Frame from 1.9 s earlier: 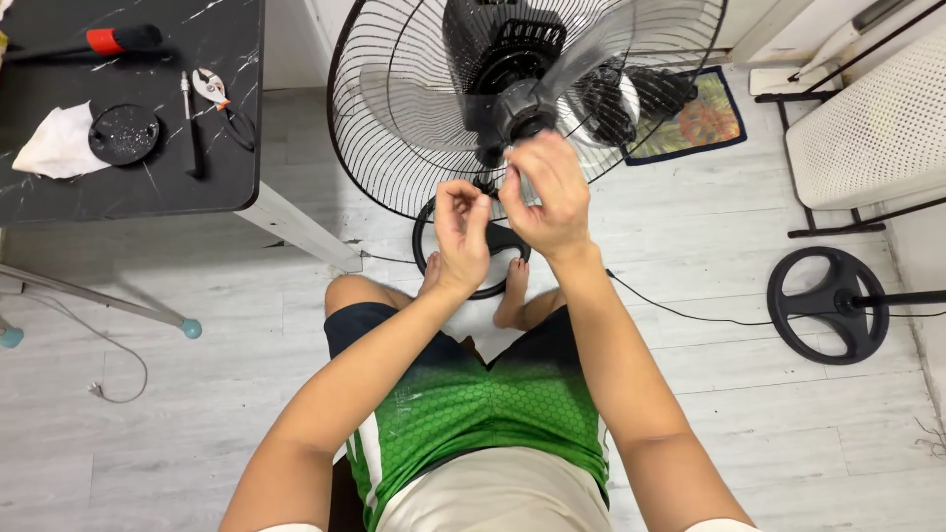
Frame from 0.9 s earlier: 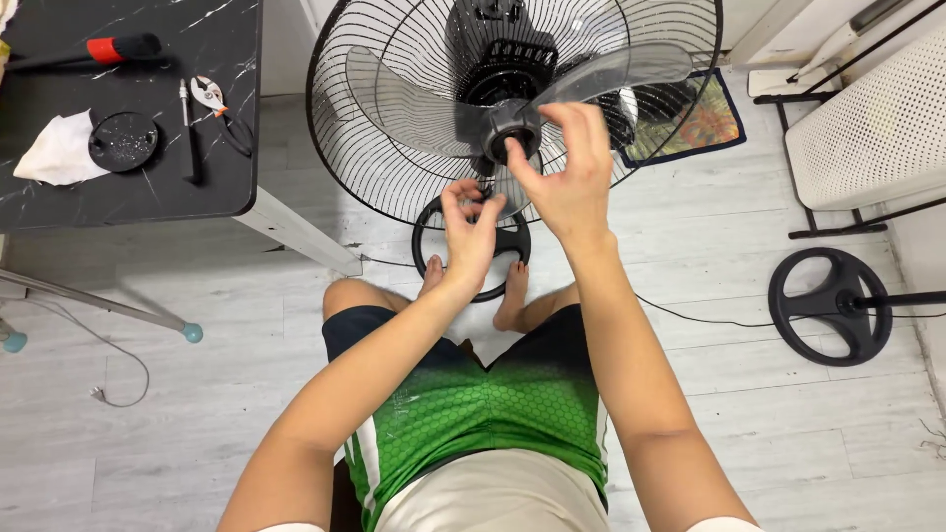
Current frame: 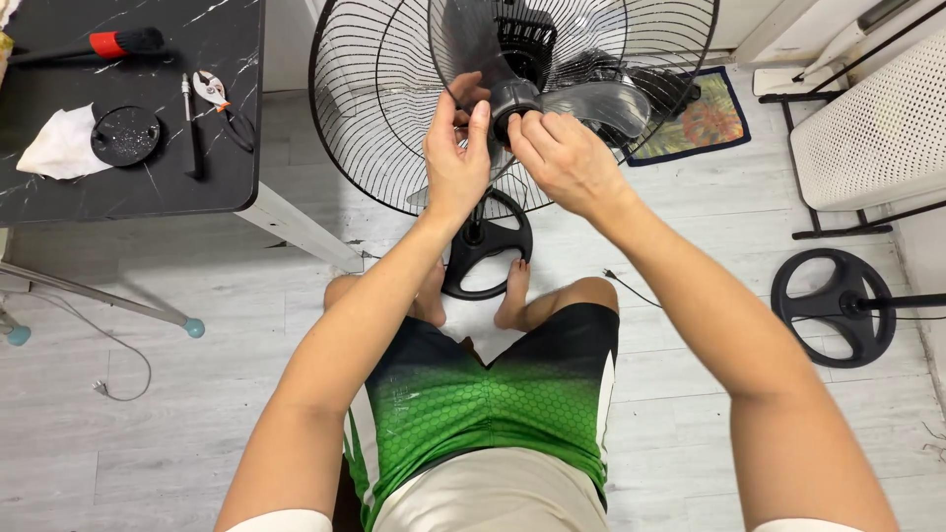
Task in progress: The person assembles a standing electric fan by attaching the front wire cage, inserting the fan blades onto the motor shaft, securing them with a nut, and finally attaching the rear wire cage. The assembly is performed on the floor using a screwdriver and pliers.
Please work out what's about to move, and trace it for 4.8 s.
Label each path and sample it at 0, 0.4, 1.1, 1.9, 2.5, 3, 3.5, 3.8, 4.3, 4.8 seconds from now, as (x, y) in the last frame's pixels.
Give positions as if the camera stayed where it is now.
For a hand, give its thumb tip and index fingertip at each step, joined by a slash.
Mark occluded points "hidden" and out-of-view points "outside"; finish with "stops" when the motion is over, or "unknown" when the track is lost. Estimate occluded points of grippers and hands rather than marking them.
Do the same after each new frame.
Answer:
black blade lock nut: (511, 123) (527, 123) (531, 128) (514, 126) stops
black standing fan with rear cage: (510, 47) (505, 47) (510, 52) (496, 61) stops
left hand: (484, 105)/(475, 74) (488, 122)/(485, 99) (490, 120)/(495, 99) (446, 162)/(433, 157) (282, 179)/(244, 165) (95, 153)/(21, 133) outside outside outside outside
right hand: (526, 149)/(514, 116) (512, 123)/(525, 149) (499, 135)/(556, 144) (448, 141)/(473, 147) (269, 168)/(245, 155) (89, 136)/(77, 126) outside outside outside outside

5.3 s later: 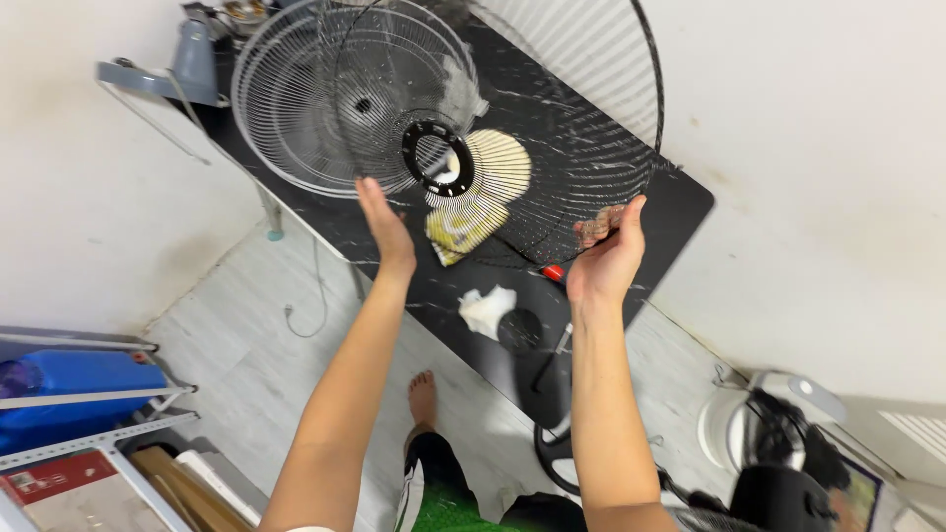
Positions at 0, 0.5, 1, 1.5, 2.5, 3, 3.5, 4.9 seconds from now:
black wire front fan cage: (480, 118) (604, 250) (684, 465) outside outside outside outside outside
black standing fan with rear cage: (783, 499) (783, 499) (783, 499) (783, 499) (783, 499) (783, 499) (851, 511) (829, 515)
left hand: (370, 184)/(362, 175) (419, 237)/(439, 222) (469, 332)/(494, 307) (614, 418)/(623, 387) (691, 488)/(666, 442) (690, 495)/(667, 447) (692, 513)/(669, 464) (658, 450)/(652, 403)
right hand: (640, 201)/(610, 225) (737, 357)/(708, 342) outside outside outside outside outside outside

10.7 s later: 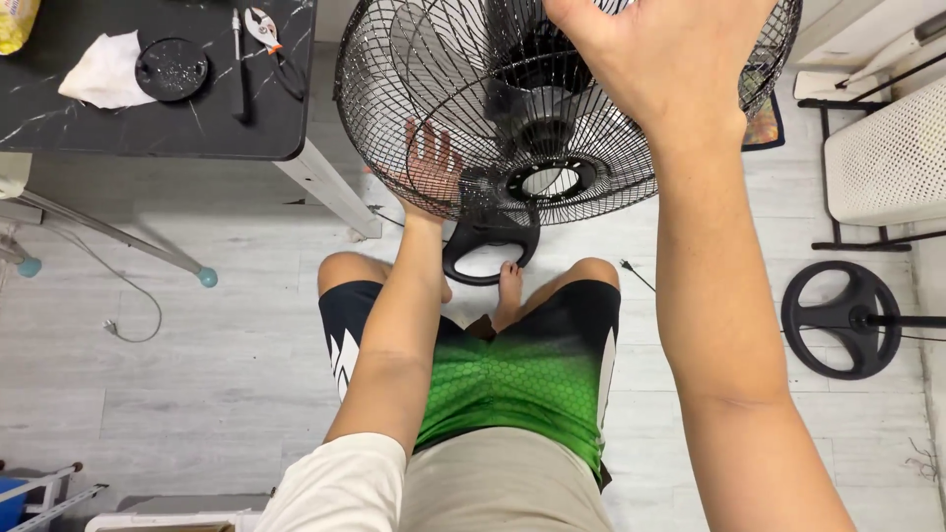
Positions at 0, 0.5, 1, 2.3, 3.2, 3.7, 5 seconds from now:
round black center cap: (171, 69) (171, 69) (171, 69) (212, 97) (318, 151) (495, 198) (527, 174)
left hand: (371, 156)/(418, 113) (370, 196)/(407, 140) (318, 121)/(347, 120) (231, 126)/(224, 116) (253, 137)/(253, 122) (445, 205)/(430, 187) (508, 185)/(490, 159)

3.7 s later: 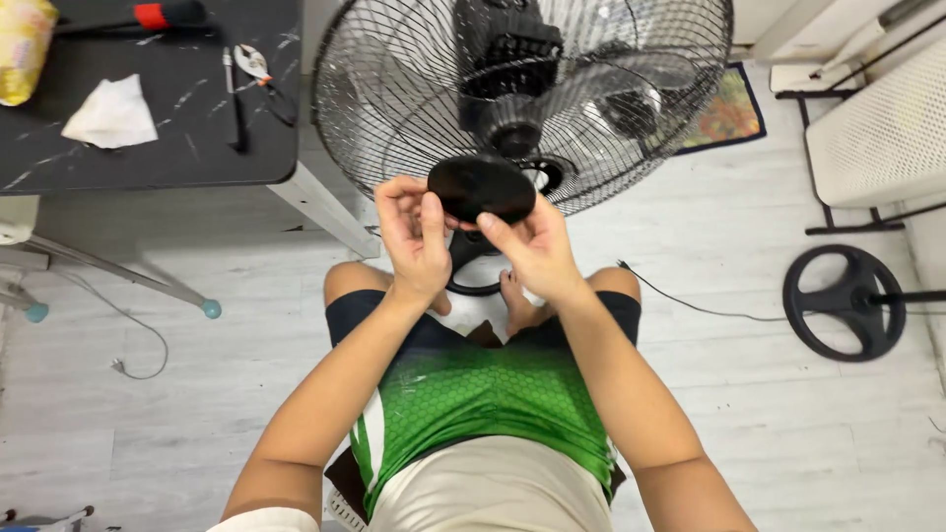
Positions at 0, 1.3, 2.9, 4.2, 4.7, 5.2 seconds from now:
round black center cap: (480, 189) (509, 165) (513, 163) (513, 154) (501, 151) (500, 145)
black standing fan with rear cage: (507, 59) (507, 59) hidden hidden (515, 40) (515, 40)
left hand: (434, 196)/(419, 181) (492, 175)/(473, 152) unknown
right hand: (486, 226)/(486, 194) (505, 201)/(544, 138) (521, 194)/(515, 140) (506, 185)/(525, 136) (500, 183)/(542, 152) (505, 168)/(545, 140)

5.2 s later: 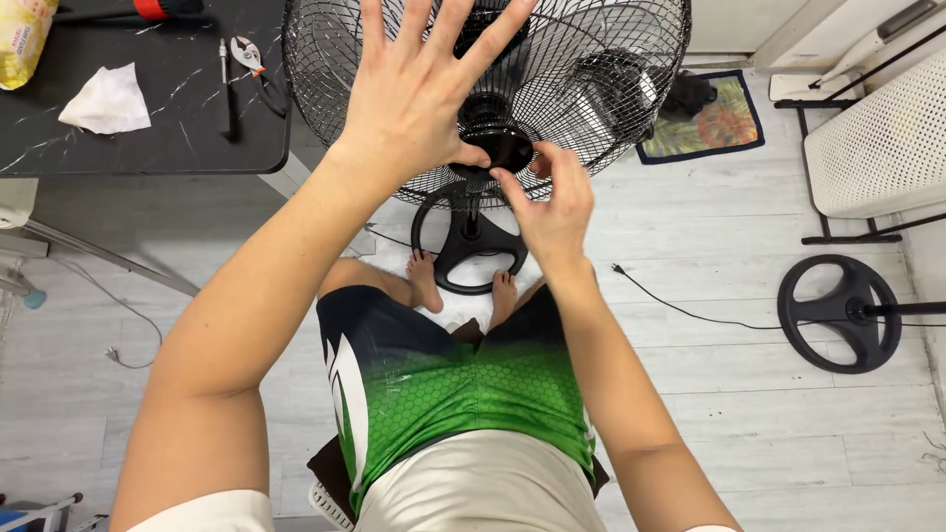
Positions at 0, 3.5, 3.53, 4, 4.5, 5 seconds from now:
round black center cap: (492, 151) (506, 172) (508, 173) (510, 179) (492, 200) (486, 208)
black standing fan with rear cage: (491, 47) hidden hidden hidden (489, 72) (459, 73)
right hand: (498, 174)/(538, 147) (507, 196)/(531, 147) (509, 195)/(531, 149) (510, 202)/(528, 160) (458, 199)/(462, 178) (282, 182)/(274, 95)

